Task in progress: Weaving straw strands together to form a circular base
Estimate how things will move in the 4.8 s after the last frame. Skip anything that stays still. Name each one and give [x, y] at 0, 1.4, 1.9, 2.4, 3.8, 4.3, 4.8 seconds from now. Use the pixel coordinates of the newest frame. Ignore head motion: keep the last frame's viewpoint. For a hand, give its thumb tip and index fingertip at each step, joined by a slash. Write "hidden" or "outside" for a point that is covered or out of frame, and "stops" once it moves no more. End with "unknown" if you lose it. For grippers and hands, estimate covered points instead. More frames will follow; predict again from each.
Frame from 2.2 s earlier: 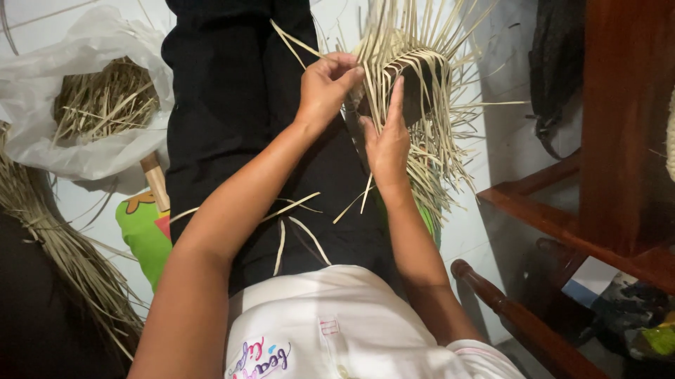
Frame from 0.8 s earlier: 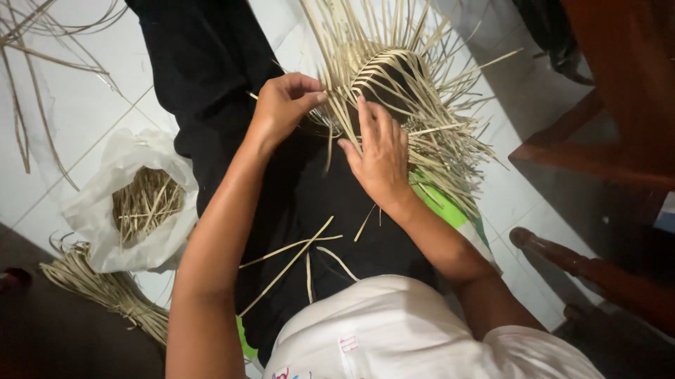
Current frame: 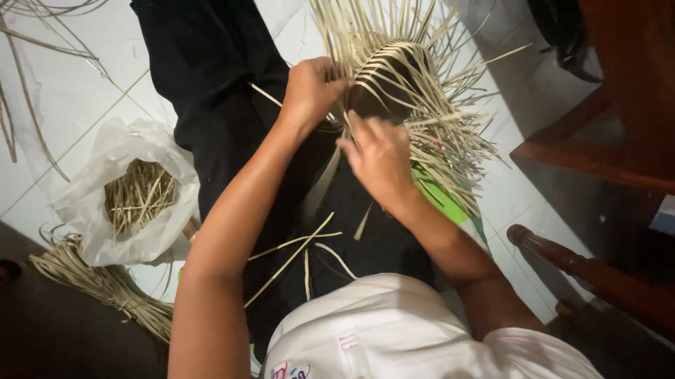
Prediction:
partly woven straw basket: [390, 84] [385, 81] [373, 81] [365, 87] [363, 89] [365, 88] [368, 84]
left hand: [350, 80]/[340, 86] [322, 81]/[312, 84] [316, 77]/[315, 82] [313, 79]/[317, 80] [325, 81]/[323, 85] [322, 78]/[326, 77] [321, 76]/[324, 76]
right hand: [341, 138]/[353, 109] [293, 125]/[292, 120] [338, 92]/[327, 68] [316, 72]/[327, 75] [317, 63]/[318, 65] [319, 87]/[320, 87] [325, 84]/[333, 79]

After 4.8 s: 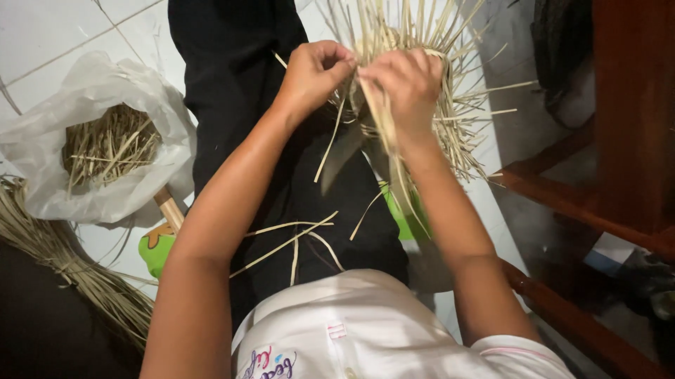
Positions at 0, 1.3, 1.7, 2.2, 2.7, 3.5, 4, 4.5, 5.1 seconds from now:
left hand: [352, 62]/[354, 63] [359, 64]/[349, 77] [340, 70]/[327, 90] [357, 76]/[343, 87] [357, 70]/[353, 73] [353, 76]/[351, 75] [354, 72]/[353, 72] [359, 71]/[352, 71] [365, 68]/[362, 75]
right hand: [356, 71]/[367, 68] [355, 51]/[371, 47] [367, 59]/[377, 61] [372, 58]/[382, 58] [370, 53]/[376, 47] [368, 74]/[378, 69] [372, 72]/[365, 71] [365, 48]/[366, 49] [371, 77]/[366, 74]

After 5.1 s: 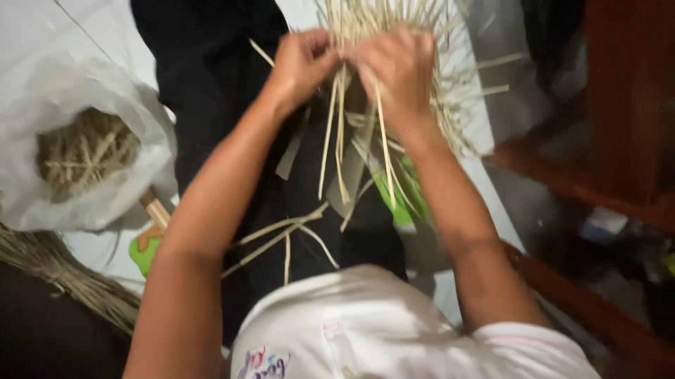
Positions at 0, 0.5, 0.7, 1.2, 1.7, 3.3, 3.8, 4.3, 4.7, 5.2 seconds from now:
right hand: [353, 53]/[348, 51] [355, 56]/[363, 50] [352, 33]/[355, 27] [353, 52]/[358, 49] [358, 54]/[363, 52] [373, 78]/[381, 75] unknown

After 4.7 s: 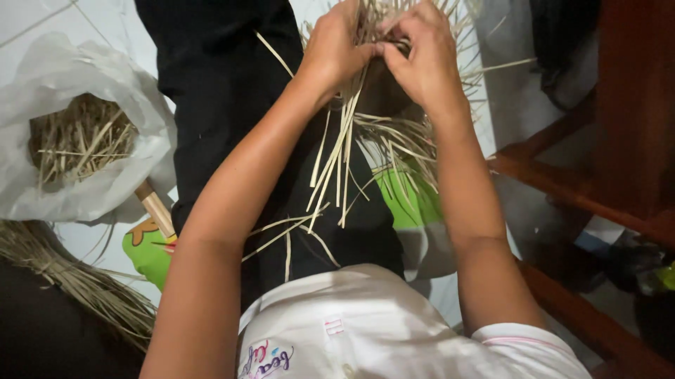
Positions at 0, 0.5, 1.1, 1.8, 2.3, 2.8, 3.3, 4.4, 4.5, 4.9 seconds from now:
left hand: [376, 49]/[365, 21] [369, 36]/[366, 14] [334, 48]/[326, 49] [324, 31]/[322, 37] [324, 37]/[318, 49] [322, 40]/[321, 47] [321, 41]/[316, 52] [318, 43]/[325, 43] stops
right hand: [384, 45]/[389, 33] [374, 46]/[381, 47] [295, 102]/[291, 96] [346, 93]/[372, 45] [351, 45]/[360, 32] [340, 61]/[343, 32] [332, 68]/[329, 35] [338, 46]/[331, 43] [344, 41]/[324, 46] [332, 41]/[348, 36]

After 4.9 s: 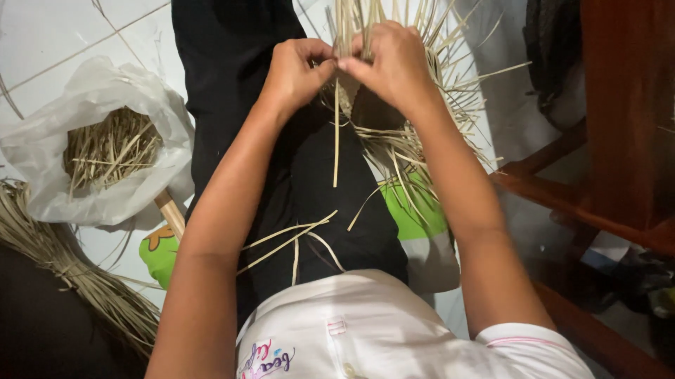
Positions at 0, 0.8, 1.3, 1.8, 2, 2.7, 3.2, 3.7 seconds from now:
partly woven straw basket: [386, 82] [381, 86] [391, 85] [399, 86] stops
left hand: [332, 63]/[337, 64] [341, 69]/[336, 68] [342, 60]/[344, 63] [356, 72]/[341, 72] [350, 73]/[352, 67] [357, 64]/[347, 73] [371, 63]/[371, 70] [363, 59]/[354, 66]
right hand: [343, 64]/[357, 59] [346, 11]/[352, 8] [352, 63]/[364, 54] [362, 50]/[369, 52] [360, 38]/[367, 36] [365, 51]/[370, 45] [376, 49]/[380, 45] [382, 26]/[400, 40]

